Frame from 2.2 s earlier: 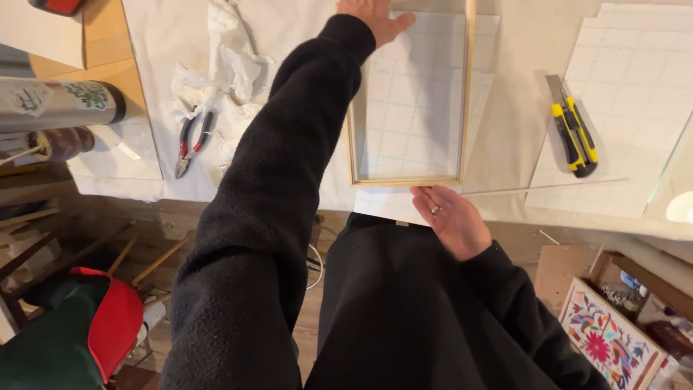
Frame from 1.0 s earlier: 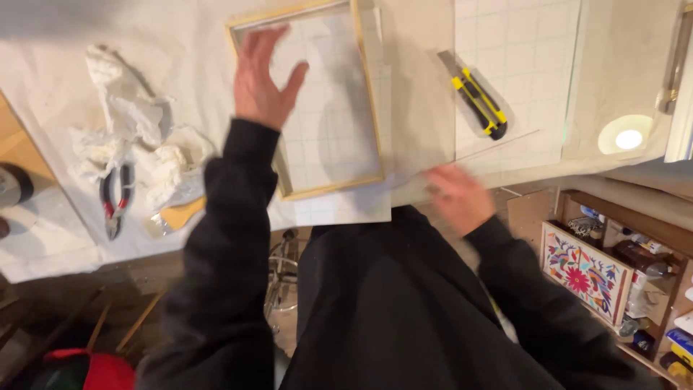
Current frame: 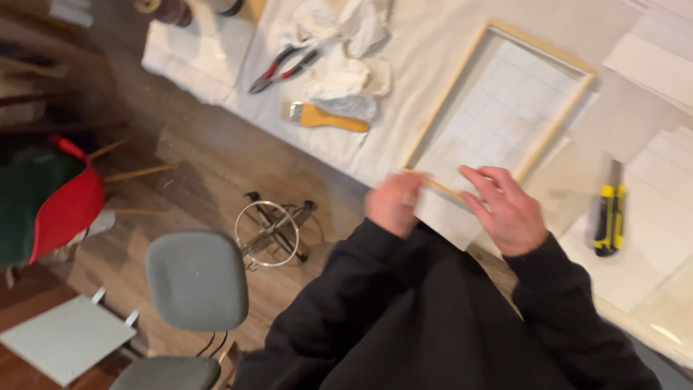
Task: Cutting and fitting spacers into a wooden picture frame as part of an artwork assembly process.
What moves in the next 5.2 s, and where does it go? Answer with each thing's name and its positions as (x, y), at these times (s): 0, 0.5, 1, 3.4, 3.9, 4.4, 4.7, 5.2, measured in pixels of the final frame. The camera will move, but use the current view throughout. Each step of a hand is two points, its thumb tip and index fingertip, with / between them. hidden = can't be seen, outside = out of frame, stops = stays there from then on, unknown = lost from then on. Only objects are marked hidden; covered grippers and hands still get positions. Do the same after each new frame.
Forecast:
medium-length white spacer strip: (446, 188) (423, 102) (424, 89) (391, 132) stops
long white spacer strip: hidden hidden outside (681, 256) outside (611, 283) (571, 268) (553, 265)
left hand: (415, 188)/(426, 177) (394, 143)/(396, 133) (396, 134)/(397, 123) (494, 242)/(509, 157) (655, 388)/(670, 365) (556, 269)/(570, 263) (537, 257)/(547, 250) (521, 251)/(525, 247)
right hand: (465, 195)/(464, 171) (601, 76)/(606, 75) outside outside unknown

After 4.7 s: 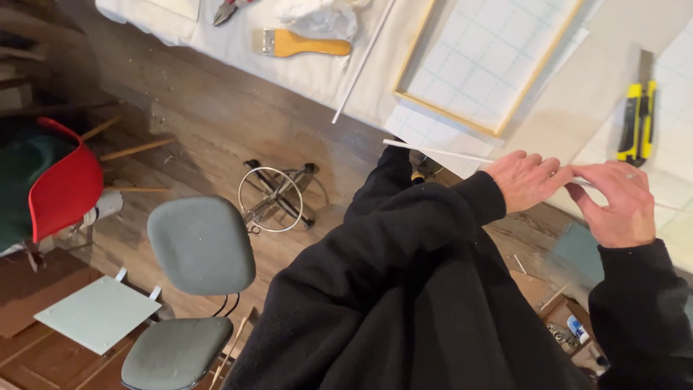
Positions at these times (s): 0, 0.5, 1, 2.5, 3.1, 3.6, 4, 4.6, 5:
yellow and black utility knife: (638, 117) (638, 117) (638, 117) (638, 117) (644, 128) outside (676, 174) outside (542, 208)
long white spacer strip: (590, 184) (569, 185) (563, 172) (563, 173) (571, 177) (564, 173) (570, 181) (571, 182) (570, 175)
left hand: (550, 178)/(560, 169) (531, 177)/(535, 171) (467, 155)/(489, 135) (476, 151)/(490, 142) (477, 152)/(490, 145) (473, 151)/(490, 142) (472, 151)/(490, 144) (477, 145)/(490, 144) (473, 150)/(491, 143)
right hand: (567, 188)/(575, 173) (556, 186)/(557, 176) (556, 180)/(558, 175) (540, 170)/(541, 160) (626, 166)/(654, 149) (670, 175)/(680, 169) (641, 215)/(682, 186) (644, 302)/(663, 265) (497, 224)/(522, 213)

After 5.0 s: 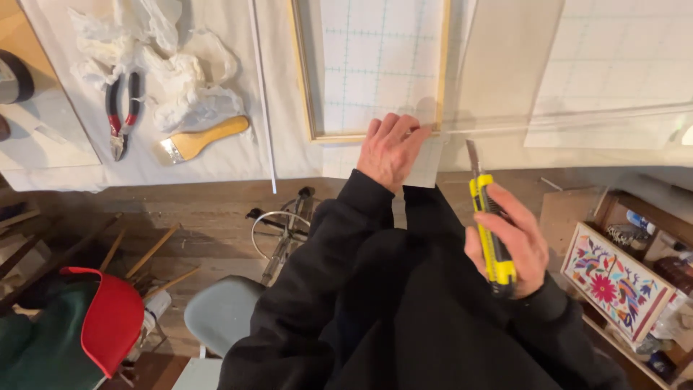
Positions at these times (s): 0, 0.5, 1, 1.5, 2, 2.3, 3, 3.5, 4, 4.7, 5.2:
yellow and black utility knife: (491, 227) (451, 199) (447, 194) (444, 195) (444, 196) (444, 194) (444, 195) (497, 209) (476, 224) (442, 209) (438, 205)
long white spacer strip: (531, 125) (522, 120) (525, 119) (520, 123) (519, 124) (521, 123) (523, 123) (526, 129) (510, 137) (476, 141) (475, 144)
left hand: (414, 143)/(427, 128) (414, 145)/(428, 128) (417, 146)/(433, 128) (416, 146)/(432, 131) (414, 146)/(430, 132) (415, 145)/(431, 131) (414, 147)/(431, 131) (414, 148)/(428, 131) (411, 168)/(425, 152) stops
right hand: (469, 226)/(486, 210) (437, 208)/(443, 192) (433, 206)/(436, 185) (431, 205)/(435, 185) (431, 205)/(437, 185) (431, 204)/(437, 184) (431, 204)/(437, 184) (451, 269)/(502, 203) (466, 234)/(496, 208) (439, 217)/(451, 191) (436, 212)/(445, 186)

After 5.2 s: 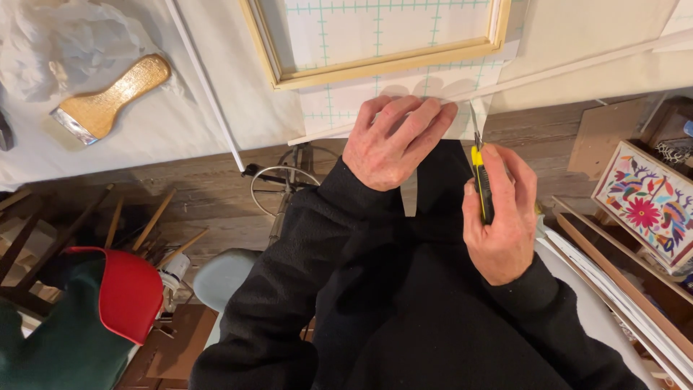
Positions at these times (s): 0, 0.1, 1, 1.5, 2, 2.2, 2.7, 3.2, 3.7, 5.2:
yellow and black utility knife: (481, 179) (478, 179) (472, 170) (475, 157) (471, 158) (473, 156) (478, 139) (478, 141) (477, 140) (626, 261)
long white spacer strip: (536, 76) (533, 79) (538, 82) (584, 72) (629, 76) (683, 84) outside outside outside outside
left hand: (430, 128)/(449, 103) (429, 129)/(449, 103) (432, 127)/(453, 103) (430, 133)/(453, 101) (429, 128)/(454, 105) (436, 123)/(457, 105) (442, 121)/(468, 97) (442, 122)/(468, 98) (443, 126)/(468, 102) (452, 199)/(469, 188)
right hand: (472, 184)/(487, 148) (469, 183)/(486, 145) (464, 181)/(484, 138) (458, 174)/(490, 130) (454, 171)/(494, 127) (457, 171)/(497, 123) (463, 158)/(491, 127) (466, 160)/(492, 135) (465, 160)/(491, 134) (594, 249)/(619, 201)

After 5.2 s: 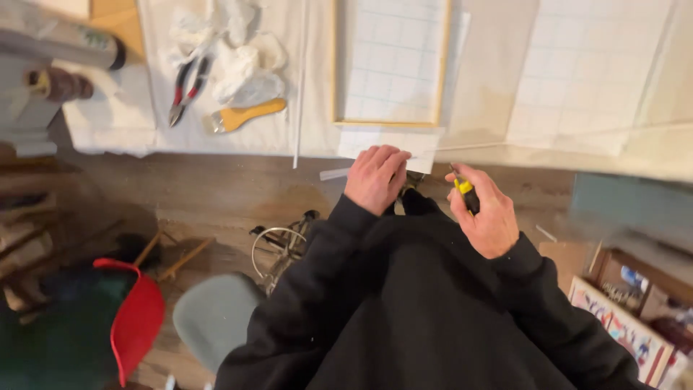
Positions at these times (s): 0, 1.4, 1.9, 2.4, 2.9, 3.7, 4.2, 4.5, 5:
yellow and black utility knife: (467, 193) (242, 281) (229, 280) (224, 281) (218, 282) (216, 278) (214, 280) (212, 272) (236, 252)
short white spacer piece: (366, 167) (219, 312) (210, 310) (210, 306) (206, 307) (211, 306) (207, 307) (205, 305) (217, 301)
left hand: (402, 164)/(408, 153) (218, 277)/(207, 258) (209, 277)/(197, 258) (211, 272)/(197, 254) (207, 273)/(192, 254) (210, 271)/(196, 251) (207, 273)/(190, 253) (205, 273)/(190, 252) (213, 273)/(210, 256)
right hand: (455, 187)/(461, 162) (249, 270)/(206, 259) (238, 269)/(194, 261) (239, 275)/(192, 266) (230, 273)/(184, 266) (231, 274)/(182, 263) (228, 273)/(182, 262) (228, 273)/(180, 266) (223, 253)/(214, 227)

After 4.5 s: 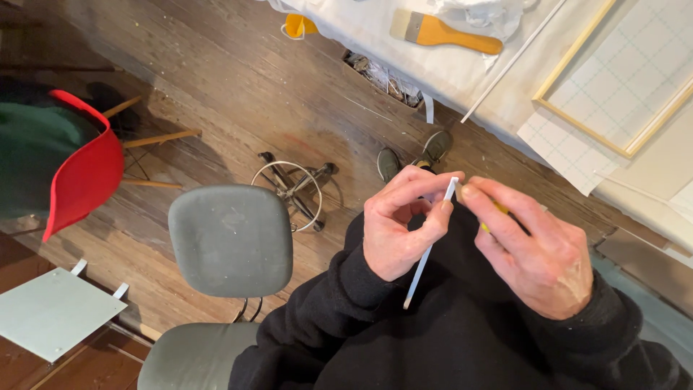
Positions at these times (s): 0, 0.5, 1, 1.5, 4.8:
yellow and black utility knife: (493, 217) (545, 213) (540, 216) (547, 217) hidden
short white spacer piece: (430, 244) (439, 245) (480, 210) (483, 204) hidden
left hand: (449, 208)/(458, 176) (458, 214)/(461, 192) (462, 223)/(469, 208) (472, 213)/(472, 195) (388, 107)/(386, 107)
right hand: (481, 224)/(466, 189) (504, 201)/(519, 169) (492, 211)/(519, 186) (492, 206)/(532, 197) unknown

